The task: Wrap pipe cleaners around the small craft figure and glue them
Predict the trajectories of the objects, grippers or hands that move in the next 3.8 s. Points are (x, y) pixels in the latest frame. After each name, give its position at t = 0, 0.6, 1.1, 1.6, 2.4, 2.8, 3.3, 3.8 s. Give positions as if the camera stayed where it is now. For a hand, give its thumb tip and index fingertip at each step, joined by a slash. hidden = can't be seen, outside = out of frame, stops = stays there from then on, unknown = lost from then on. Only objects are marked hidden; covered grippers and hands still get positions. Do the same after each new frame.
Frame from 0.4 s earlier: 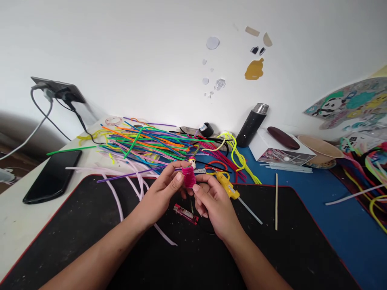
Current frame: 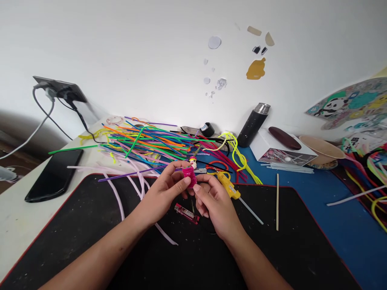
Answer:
left hand: (194, 176)/(192, 168) (194, 179)/(191, 169) (196, 185)/(194, 167) (194, 182)/(193, 168) (192, 179)/(195, 163) (192, 181)/(194, 167) stops
right hand: (194, 181)/(195, 182) (193, 183)/(194, 182) (194, 182)/(195, 181) (193, 183)/(194, 183) (195, 181)/(194, 183) (202, 175)/(197, 183) (199, 177)/(196, 184) (203, 175)/(198, 182)

